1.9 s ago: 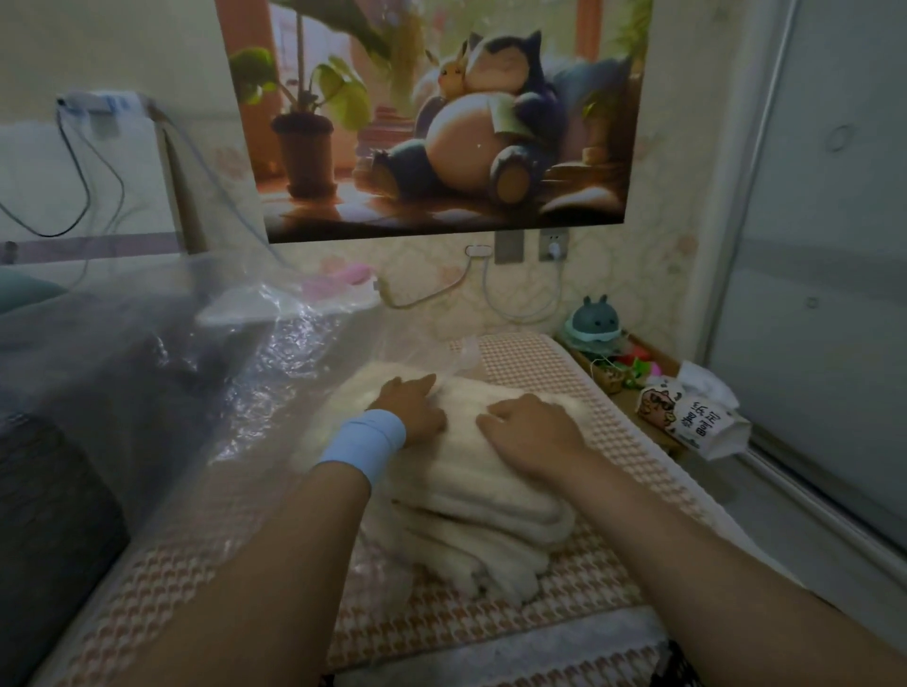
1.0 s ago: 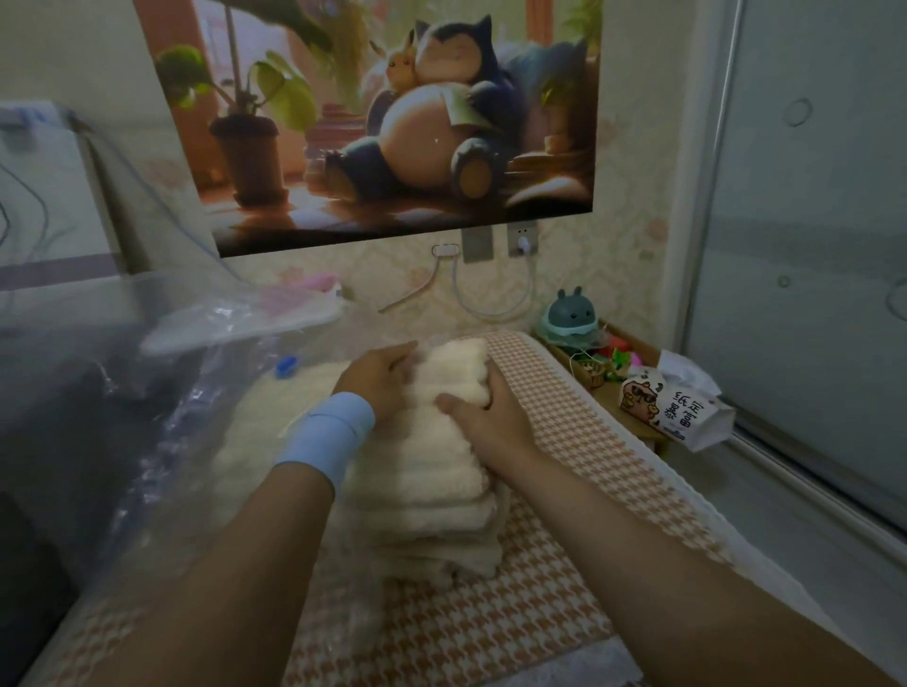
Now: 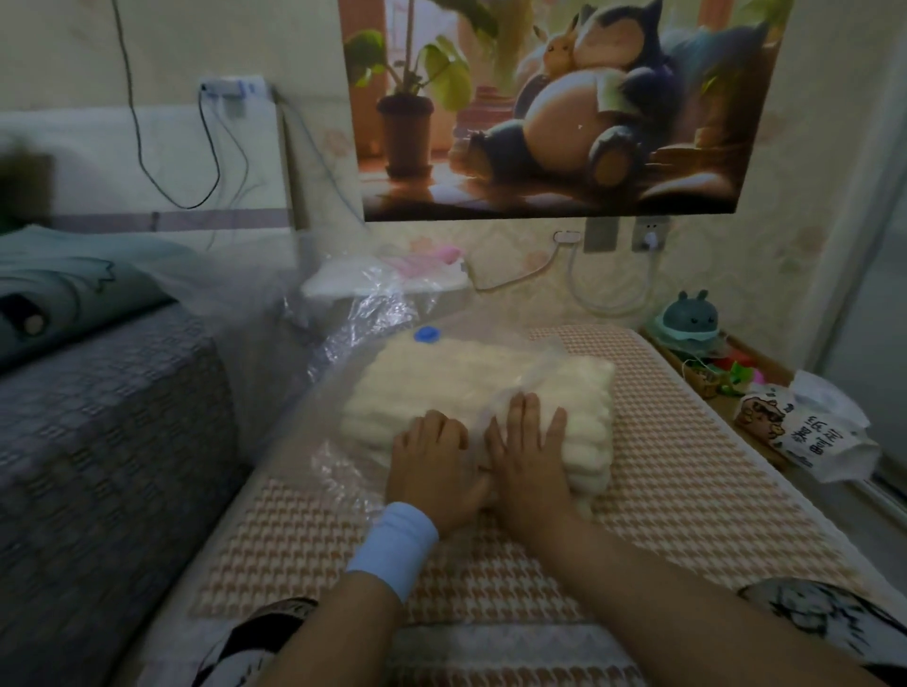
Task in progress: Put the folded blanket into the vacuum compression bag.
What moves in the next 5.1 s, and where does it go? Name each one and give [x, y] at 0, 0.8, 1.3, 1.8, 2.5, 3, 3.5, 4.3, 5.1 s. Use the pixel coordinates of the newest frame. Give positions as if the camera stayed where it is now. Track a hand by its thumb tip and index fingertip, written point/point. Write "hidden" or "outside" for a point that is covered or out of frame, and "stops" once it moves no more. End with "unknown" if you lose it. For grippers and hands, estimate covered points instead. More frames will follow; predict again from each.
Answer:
folded cream blanket: [479, 414] [474, 400] [468, 419] [465, 411] [417, 418] [432, 418] [513, 421] [520, 408] [552, 408]
clear vacuum bag with blue valve: [361, 382] [332, 381] [328, 387] [334, 372] [361, 376] [362, 378] [491, 366] [507, 366] [532, 365]
left hand: [489, 477]/[462, 451] [458, 501]/[451, 507] [506, 390]/[500, 396] [519, 353]/[513, 365] [528, 383]/[498, 343] [525, 420]/[504, 358] [545, 445]/[549, 373] [565, 410]/[572, 361] [603, 434]/[606, 369]
right hand: [479, 469]/[495, 408] [511, 416]/[513, 399] [552, 399]/[536, 388] [535, 386]/[542, 402] [551, 360]/[554, 355] [526, 378]/[532, 389] [664, 429]/[643, 439] [680, 411]/[690, 425] [676, 477]/[686, 423]

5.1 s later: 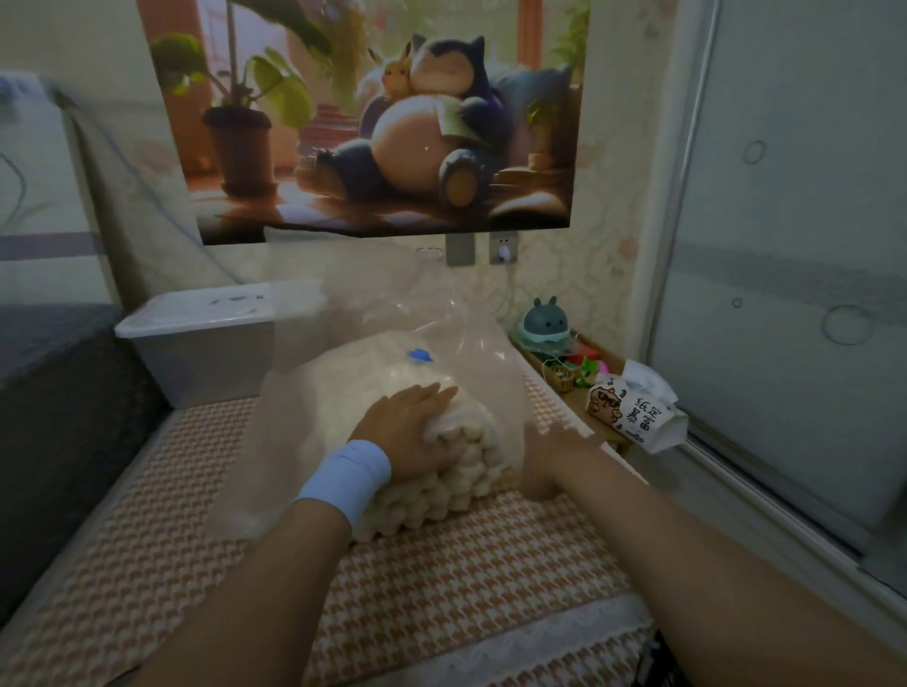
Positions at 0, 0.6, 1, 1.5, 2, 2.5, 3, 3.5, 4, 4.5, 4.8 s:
folded cream blanket: [404, 432] [390, 430] [395, 423] [408, 396] [400, 401] [411, 391] [435, 384] [425, 230] outside outside outside
clear vacuum bag with blue valve: [383, 390] [380, 380] [378, 380] [378, 392] [391, 387] [410, 376] [403, 352] [414, 216] outside outside outside
left hand: [454, 450]/[454, 384] [293, 524]/[266, 461] [255, 499]/[265, 478] [226, 525]/[249, 495] [284, 487]/[282, 480] [349, 441]/[362, 414] [382, 319]/[385, 324] [395, 180]/[398, 184] outside outside outside
right hand: [525, 479]/[532, 424] [329, 563]/[329, 483] [360, 513]/[358, 490] [405, 464]/[410, 455] [380, 486]/[354, 434] [391, 453]/[393, 425] [428, 350]/[435, 368] [449, 225]/[448, 234] outside outside outside

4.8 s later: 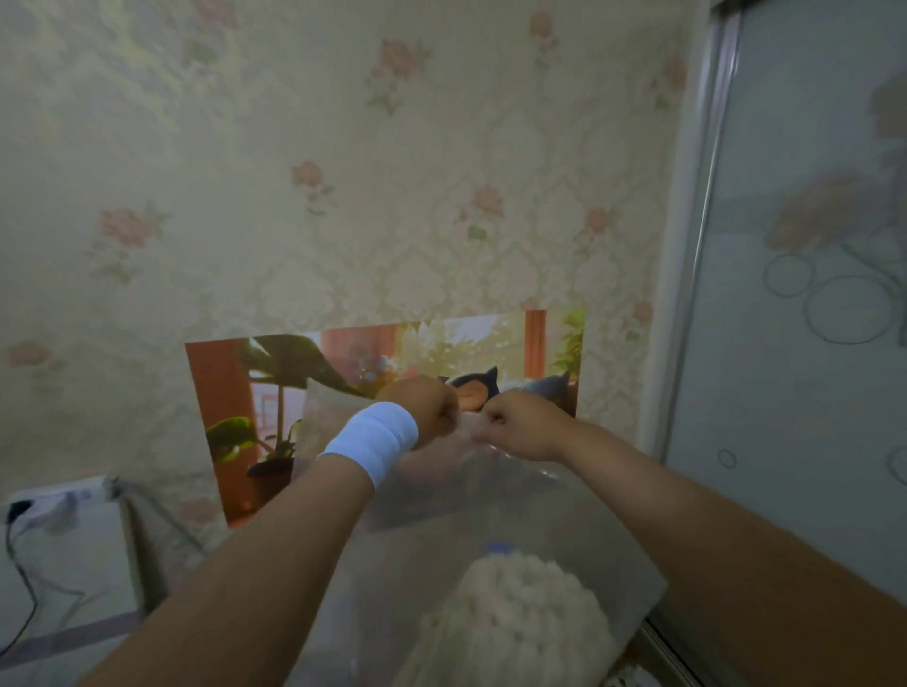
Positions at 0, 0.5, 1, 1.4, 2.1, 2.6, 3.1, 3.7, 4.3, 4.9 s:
folded cream blanket: [507, 626] [477, 579] [456, 587] [433, 633] [355, 658] [399, 672] outside outside outside outside
clear vacuum bag with blue valve: [468, 552] [447, 515] [426, 521] [397, 552] [371, 542] [388, 563] [409, 614] [414, 626] outside outside
left hand: [443, 415]/[446, 422] [410, 387]/[416, 391] [412, 400]/[417, 407] [294, 430]/[289, 423] [306, 445]/[315, 444] [304, 528]/[312, 535] [335, 585]/[336, 565] [318, 532]/[324, 535] outside outside
right hand: [481, 434]/[500, 440] [512, 419]/[515, 428] [431, 416]/[425, 413] [422, 420]/[429, 429] [384, 396]/[392, 354] [418, 395]/[413, 371] [425, 457]/[429, 459] [447, 460]/[438, 457] outside outside

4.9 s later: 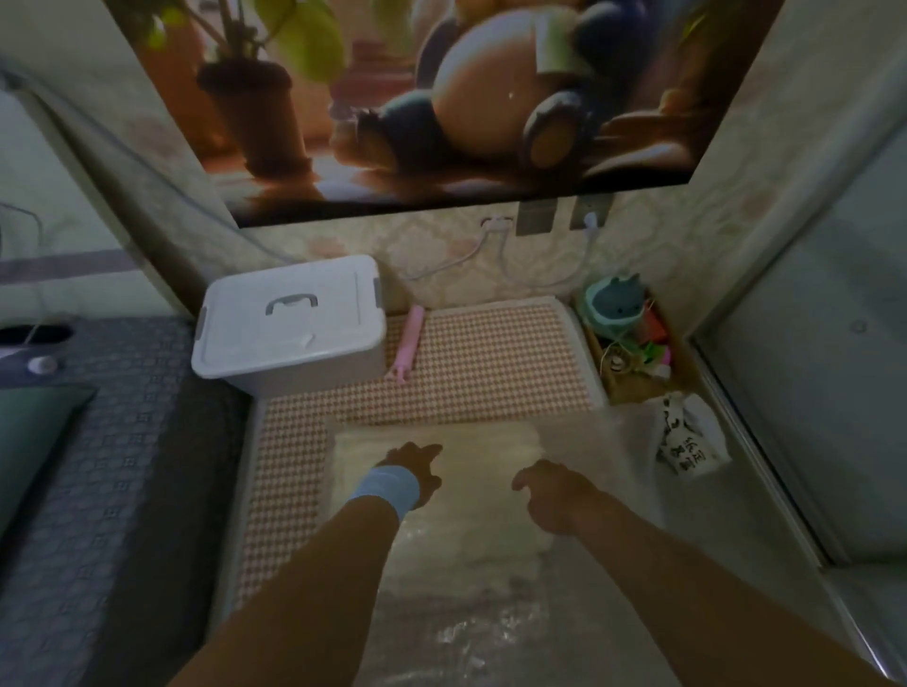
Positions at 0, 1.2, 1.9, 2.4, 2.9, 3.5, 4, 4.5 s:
folded cream blanket: [439, 510] [370, 461] [354, 457] stops
clear vacuum bag with blue valve: [496, 552] [430, 502] [423, 477] [423, 477] [423, 477] [423, 477] [422, 486] [434, 509]
pink hand pump: [408, 343] [408, 343] [408, 343] [408, 343] [414, 327] [503, 310] [609, 422] [601, 477]
left hand: [438, 474]/[436, 441] [310, 424]/[290, 406] [305, 337]/[309, 336] [402, 305]/[404, 301] [426, 360]/[407, 339] [499, 342]/[492, 316] [564, 479]/[557, 438] [579, 487]/[583, 455]
right hand: [540, 495]/[515, 480] [402, 424]/[425, 400] [326, 344]/[319, 320] [420, 320]/[412, 327] [479, 374]/[475, 379] [492, 332]/[492, 346] [599, 452]/[609, 464] [636, 488]/[629, 492]

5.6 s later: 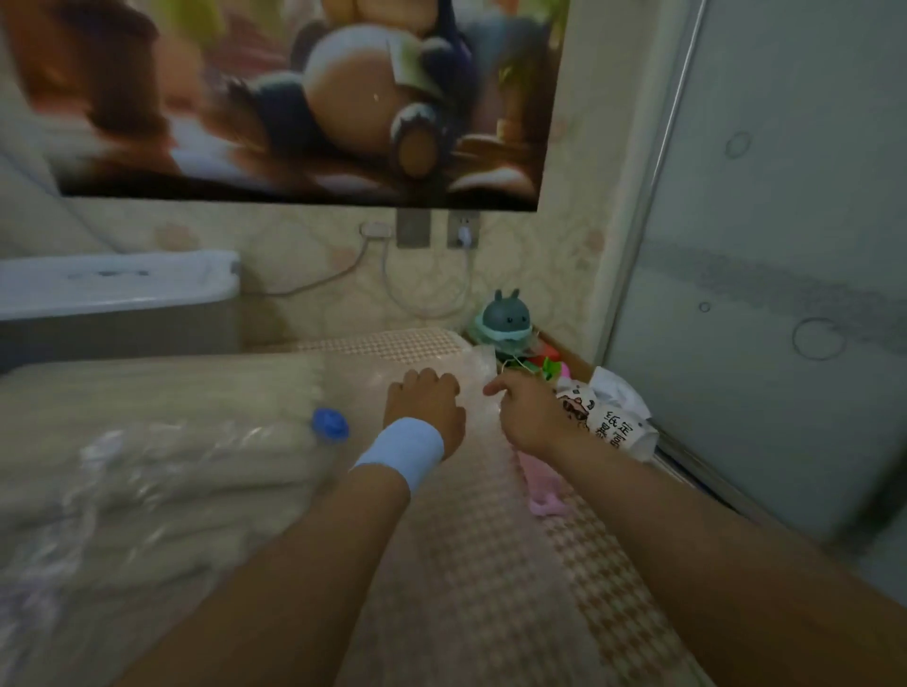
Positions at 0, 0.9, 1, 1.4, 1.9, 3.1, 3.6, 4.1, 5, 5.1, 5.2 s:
folded cream blanket: [163, 460] [156, 450] [142, 455] [110, 485] [103, 503] [371, 397] [357, 414] stops
clear vacuum bag with blue valve: [298, 503] [173, 565] [165, 567] [184, 606] [180, 598] [315, 509] [328, 562] [312, 660] stops
left hand: [463, 401]/[451, 383] [155, 503]/[128, 434] [116, 524]/[98, 452] [41, 470]/outside [50, 537]/[31, 489] [337, 436]/[290, 394] [152, 590]/[104, 537] outside outside outside outside
right hand: [512, 397]/[486, 390] [221, 486]/[223, 407] [189, 506]/[198, 426] [107, 531]/[130, 499] [185, 441]/[195, 407] [340, 423]/[342, 399] [274, 510]/[268, 470] outside/[145, 662] outside outside outside

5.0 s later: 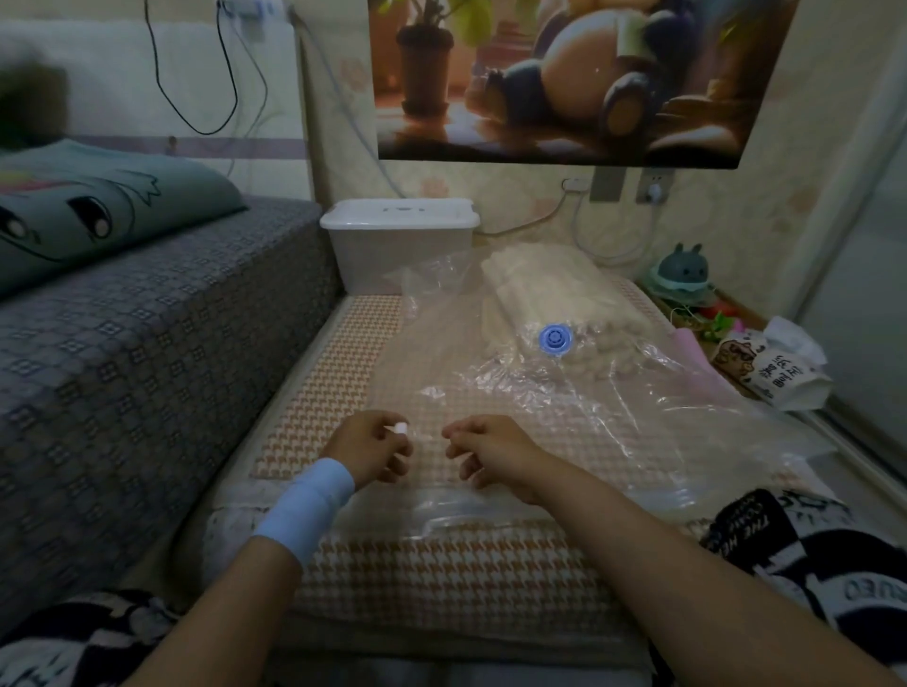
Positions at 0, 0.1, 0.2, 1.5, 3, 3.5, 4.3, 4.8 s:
small white sealing clip: [401, 428] [366, 432] [352, 452] [355, 479] [359, 479] [367, 504] [386, 496] [394, 498]
left hand: [404, 439]/[406, 424] [368, 446]/[369, 441] [355, 459]/[352, 473] [360, 483]/[365, 486] [365, 480]/[371, 483] [368, 490]/[373, 494] [389, 510]/[395, 507] [385, 503]/[392, 506]
right hand: [450, 436]/[443, 437] [435, 461]/[433, 448] [424, 500]/[417, 467] [371, 489]/[374, 488] [374, 480]/[381, 484] [373, 493]/[376, 504] [394, 498]/[390, 518] [396, 491]/[393, 514]

